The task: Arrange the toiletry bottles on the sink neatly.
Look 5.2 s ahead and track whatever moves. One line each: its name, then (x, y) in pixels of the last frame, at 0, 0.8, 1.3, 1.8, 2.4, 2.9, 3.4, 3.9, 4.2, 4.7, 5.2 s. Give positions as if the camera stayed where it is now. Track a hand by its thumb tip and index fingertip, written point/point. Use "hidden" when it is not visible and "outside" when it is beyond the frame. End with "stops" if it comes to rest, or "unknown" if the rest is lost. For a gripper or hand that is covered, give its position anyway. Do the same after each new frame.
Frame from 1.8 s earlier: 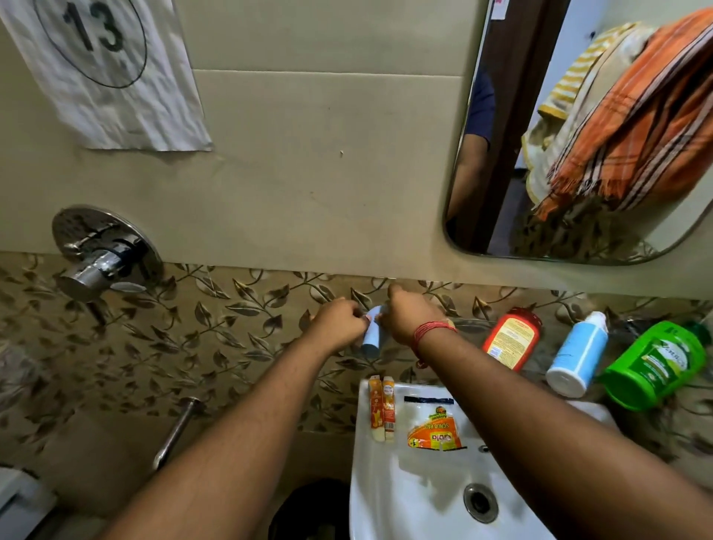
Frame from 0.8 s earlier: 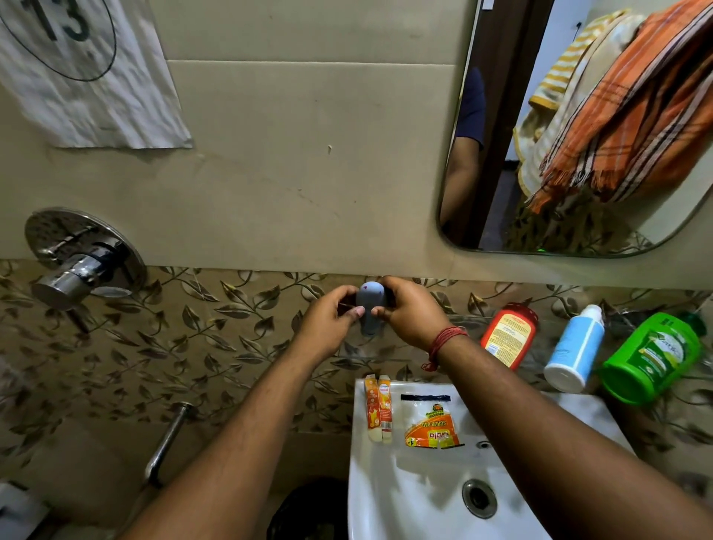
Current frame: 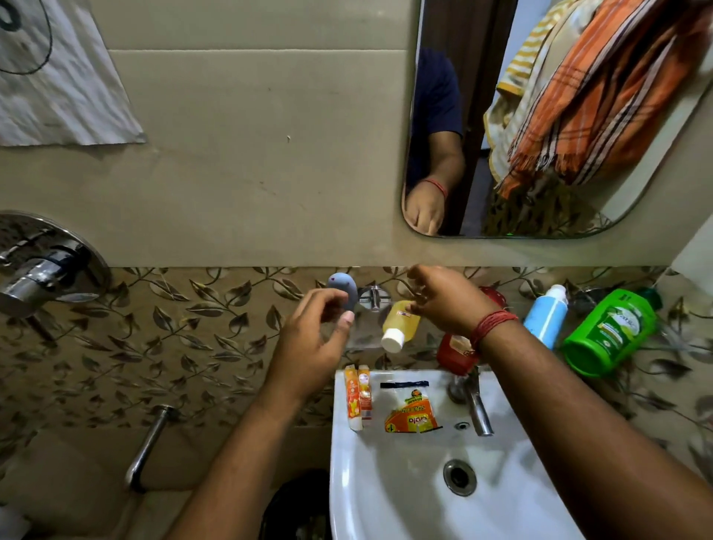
small yellow bottle: (400, 324) (399, 318) (405, 292) stops
red bottle: (462, 343) (462, 343) (462, 343) (462, 343) (462, 343) (462, 343) (475, 324) (467, 336) (488, 323) (493, 285) (481, 281)
left hand: (348, 312)/(348, 295) (394, 313)/(389, 295) (401, 296)/(394, 277) (399, 299)/(395, 285) (394, 301)/(390, 284) (402, 322)/(403, 309) (471, 329)/(463, 311) (461, 332)/(455, 307) (464, 332)/(468, 299) (471, 295)/(471, 274) (468, 296)/(462, 274)
right hand: (406, 306)/(408, 276) (408, 312)/(412, 295) (410, 296)/(412, 279) (407, 300)/(406, 278) (408, 304)/(405, 279) (456, 298)/(456, 274) (484, 330)/(475, 322) (464, 342)/(479, 308) (481, 334)/(485, 306) (491, 297)/(487, 272) (481, 303)/(477, 276)

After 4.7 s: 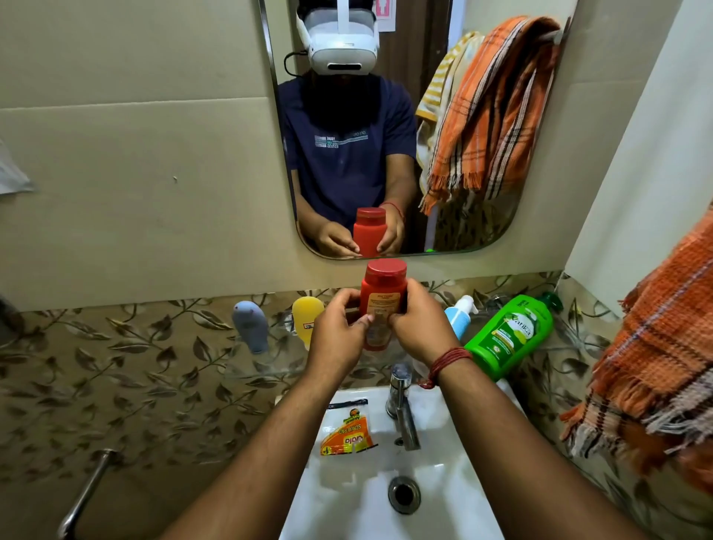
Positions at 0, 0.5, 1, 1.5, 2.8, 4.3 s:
light blue pump bottle: (458, 318) (458, 318) (458, 318) (458, 318) (439, 315) (443, 295)
left hand: (370, 313)/(369, 294) (370, 314)/(366, 294) (371, 316)/(367, 294) (370, 321)/(360, 299) (442, 347)/(436, 320) (450, 325)/(431, 281)
right hand: (387, 314)/(382, 290) (383, 320)/(380, 294) (382, 320)/(379, 294) (386, 321)/(388, 293) (454, 313)/(459, 300) (442, 307)/(448, 279)

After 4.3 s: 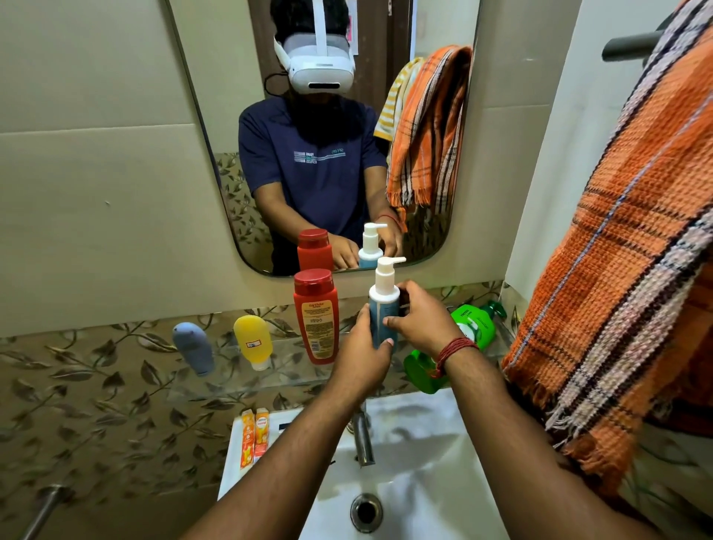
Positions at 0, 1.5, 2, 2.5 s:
green pump bottle: (462, 334) (445, 347) (460, 337) (452, 302)
left hand: (391, 338)/(373, 295) (421, 368)/(408, 336) (444, 358)/(439, 345) (447, 347)/(443, 317)
right hand: (384, 320)/(390, 293) (472, 316)/(480, 305) unknown

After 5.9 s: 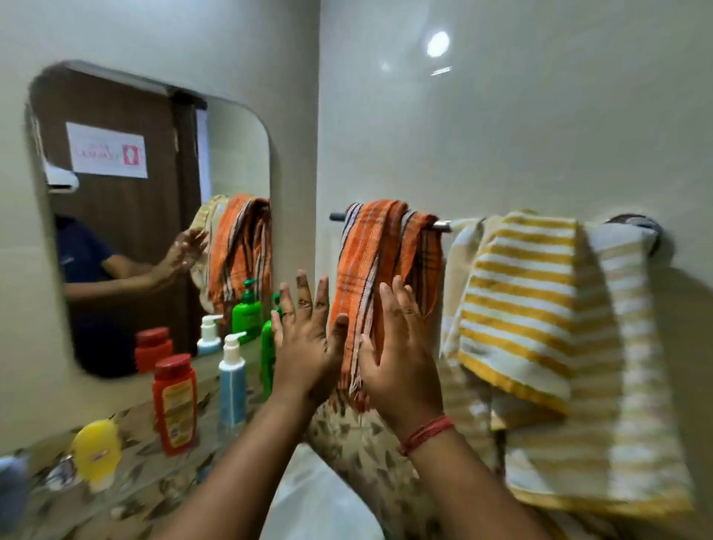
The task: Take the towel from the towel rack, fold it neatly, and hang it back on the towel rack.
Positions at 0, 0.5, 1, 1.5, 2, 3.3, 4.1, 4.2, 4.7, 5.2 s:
orange plaid towel: (379, 273) (390, 277) (349, 314) (308, 310) (290, 342) outside outside outside (293, 518) (275, 521)

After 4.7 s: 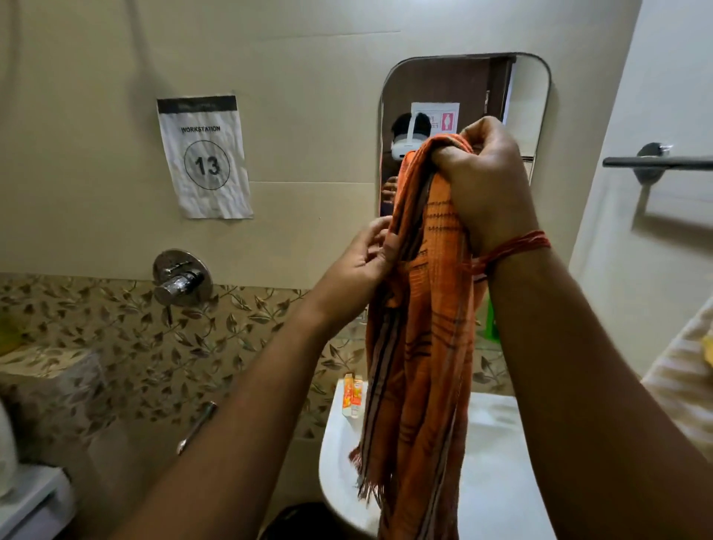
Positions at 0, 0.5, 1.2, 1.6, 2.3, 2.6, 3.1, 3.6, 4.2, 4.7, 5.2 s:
orange plaid towel: (423, 328) (418, 334) (428, 325) (416, 324) (404, 331) (401, 331) (387, 330) (417, 308) (421, 294) (391, 330) (384, 281)
left hand: (403, 240)/(408, 227) (369, 226)/(394, 250) (415, 226)/(404, 209) (357, 239)/(380, 254) (390, 301)/(373, 216) (367, 246)/(369, 253) (387, 186)/(396, 202) (332, 243)/(353, 237) (266, 273)/(276, 277) (374, 190)/(387, 194) (274, 101)/(284, 96)
right hand: (436, 138)/(452, 142) (458, 150)/(471, 154) (417, 200)/(417, 188) (420, 190)/(423, 183) (446, 177)/(433, 183) (437, 170)/(429, 176) (396, 172)/(390, 180) (428, 156)/(426, 169) (480, 138)/(477, 159) (396, 191)/(391, 198) (436, 196)/(422, 196)

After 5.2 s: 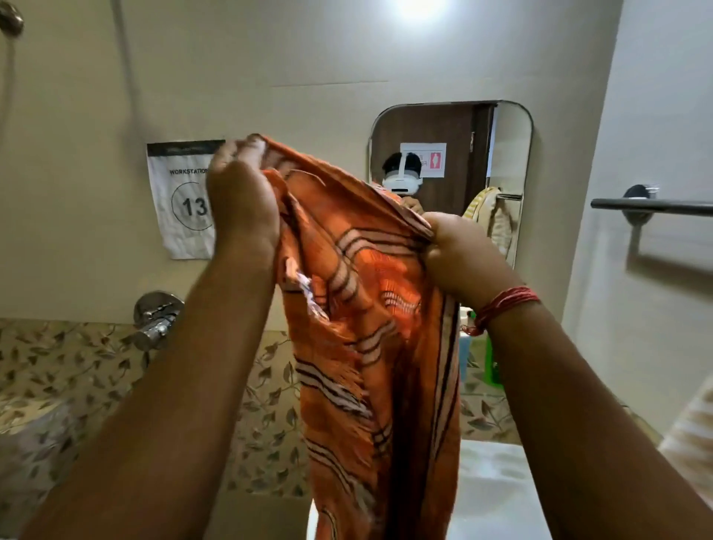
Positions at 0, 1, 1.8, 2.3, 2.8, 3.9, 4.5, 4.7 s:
orange plaid towel: (373, 334) (385, 392) (389, 393) (382, 369) (415, 398) (389, 394) (402, 394) (391, 382)
left hand: (255, 149)/(265, 145) (388, 254)/(395, 250) (395, 260)/(401, 235) (343, 212)/(365, 217) (429, 265)/(422, 226) (410, 264)/(417, 251) (376, 252)/(390, 258) (304, 245)/(321, 243)
right hand: (426, 242)/(412, 243) (388, 243)/(390, 241) (400, 253)/(384, 253) (429, 269)/(427, 267) (411, 245)/(408, 241) (418, 241)/(411, 234) (407, 240)/(408, 250) (420, 283)/(414, 285)

